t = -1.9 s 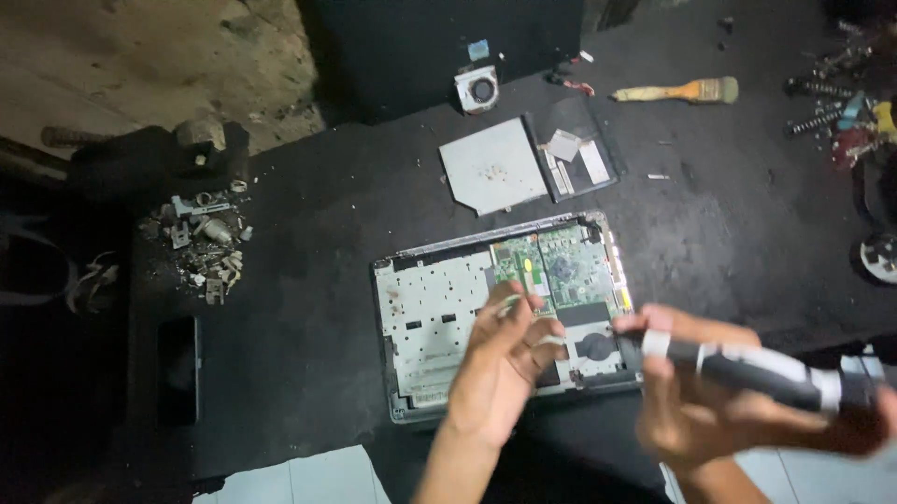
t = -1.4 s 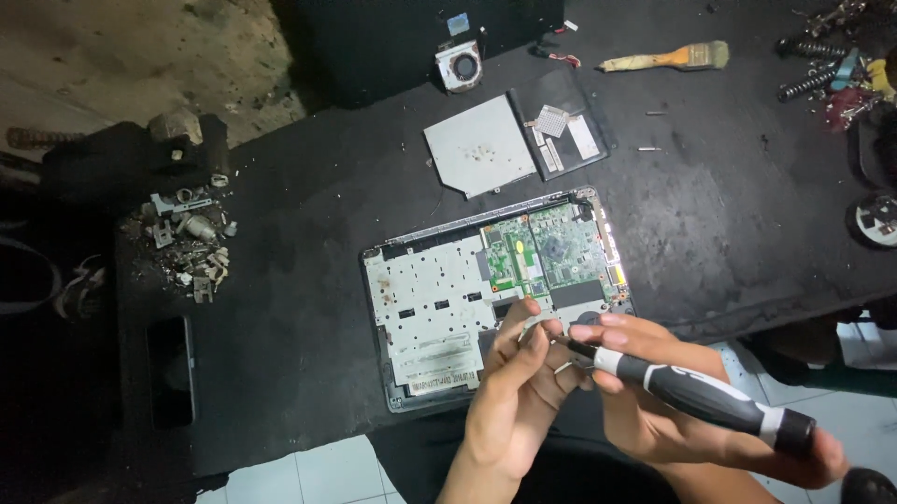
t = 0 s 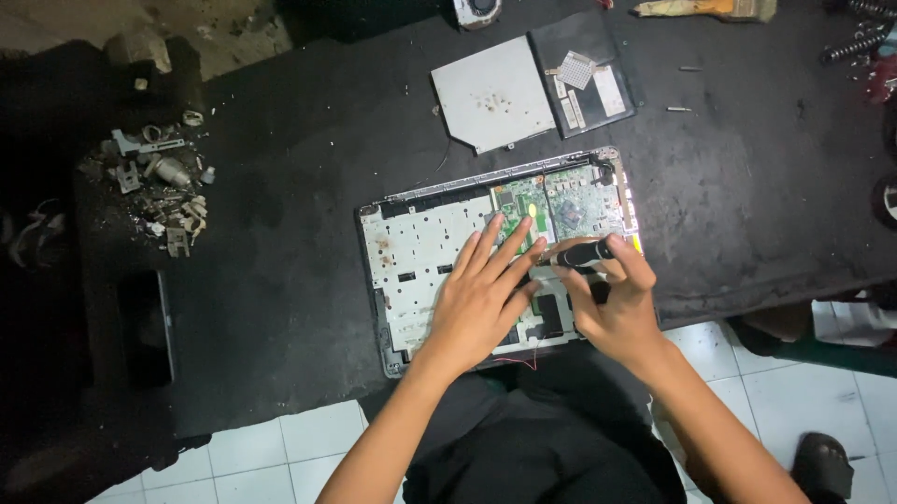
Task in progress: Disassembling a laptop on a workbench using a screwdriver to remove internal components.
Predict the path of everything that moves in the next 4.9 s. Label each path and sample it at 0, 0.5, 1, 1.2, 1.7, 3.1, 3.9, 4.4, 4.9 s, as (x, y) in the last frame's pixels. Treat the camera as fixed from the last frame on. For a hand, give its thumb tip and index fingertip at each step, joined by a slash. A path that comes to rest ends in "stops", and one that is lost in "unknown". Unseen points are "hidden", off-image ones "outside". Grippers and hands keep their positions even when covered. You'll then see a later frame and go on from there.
black and white screwdriver: (580, 255) (564, 259) (554, 258) (551, 263) (555, 259) (552, 263) (553, 268) stops
right hand: (563, 269)/(607, 235) (552, 269)/(580, 235) (557, 276)/(564, 247) (554, 274)/(559, 253) (543, 266)/(560, 232) (542, 274)/(555, 247) (547, 269)/(554, 240) (545, 268)/(546, 246) (557, 277)/(543, 259)

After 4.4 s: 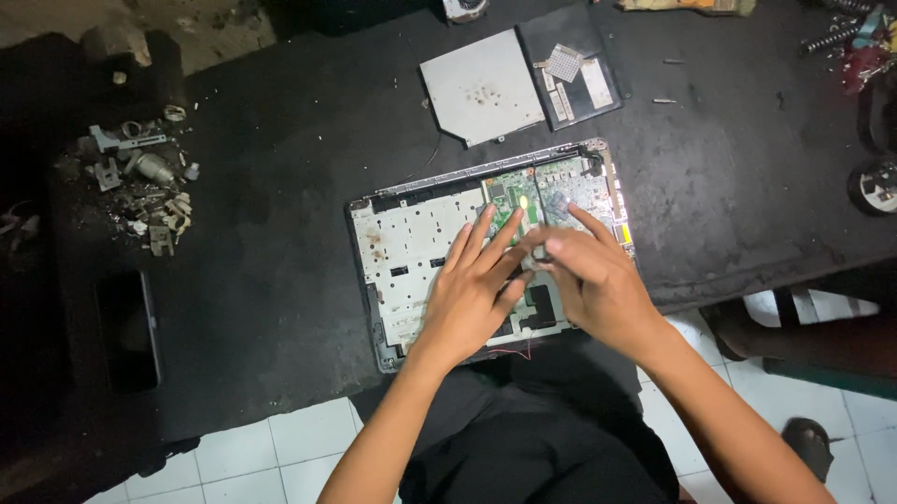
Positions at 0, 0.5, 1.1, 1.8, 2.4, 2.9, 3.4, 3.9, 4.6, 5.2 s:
black and white screwdriver: (541, 253) (539, 259) (613, 234) (761, 226) (770, 235) (745, 240) (735, 267) (762, 272) (799, 415) (771, 396)
left hand: (532, 280)/(537, 240) (530, 278)/(537, 238) (533, 276)/(540, 233) (552, 282)/(557, 216) (552, 285)/(555, 216) (554, 283)/(559, 217) (470, 96)/(468, 94) (501, 89)/(496, 95) (578, 316)/(594, 331) (594, 326)/(598, 333)
right hand: (537, 256)/(539, 232) (548, 265)/(536, 246) (583, 245)/(649, 201) (726, 230)/(822, 202) (728, 242)/(829, 213) (704, 249)/(802, 215) (701, 279)/(786, 244) (718, 280)/(834, 254) (705, 381)/(775, 352) (689, 372)/(673, 339)

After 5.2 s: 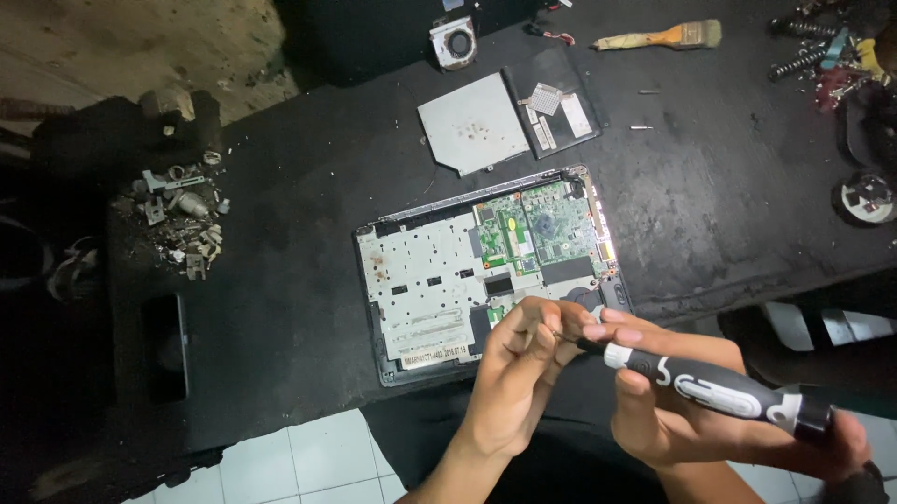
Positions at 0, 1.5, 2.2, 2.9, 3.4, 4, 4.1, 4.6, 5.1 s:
black and white screwdriver: (708, 388) (665, 265) (656, 263) (643, 267) (657, 265) (650, 263) stops
left hand: (549, 326)/(558, 335) (614, 334)/(624, 292) stops
right hand: (633, 366)/(624, 338) (638, 271)/(695, 244) (627, 273)/(678, 241) (622, 280)/(667, 246) (631, 289)/(680, 253) (637, 284)/(674, 248) (629, 279)/(670, 255) (627, 277)/(674, 255) (635, 280)/(675, 248)

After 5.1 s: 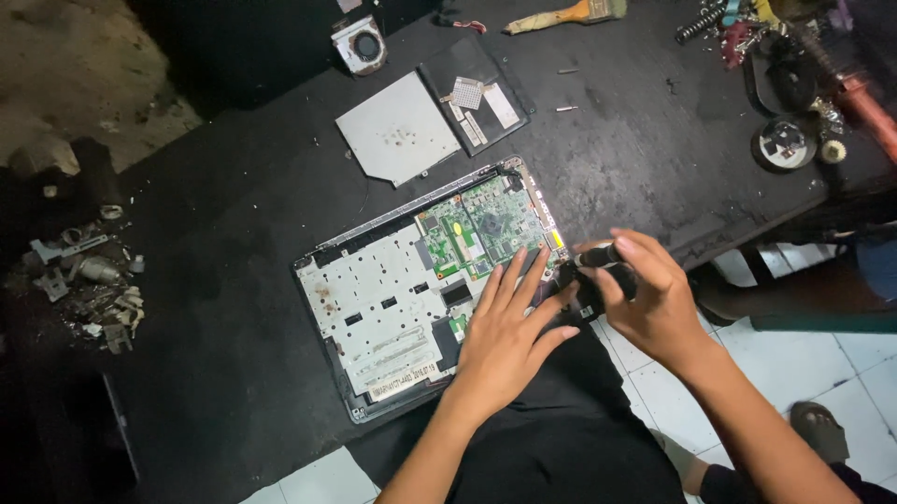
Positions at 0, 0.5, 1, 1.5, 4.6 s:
black and white screwdriver: (596, 258) (589, 264) (594, 261) (589, 272) (529, 288)
left hand: (576, 328)/(578, 288) (575, 334)/(581, 284) (576, 336)/(581, 287) (574, 334)/(570, 286) (540, 318)/(555, 309)
right hand: (584, 269)/(616, 236) (587, 282)/(607, 256) (596, 280)/(620, 249) (587, 294)/(605, 262) (852, 477)/(846, 439)

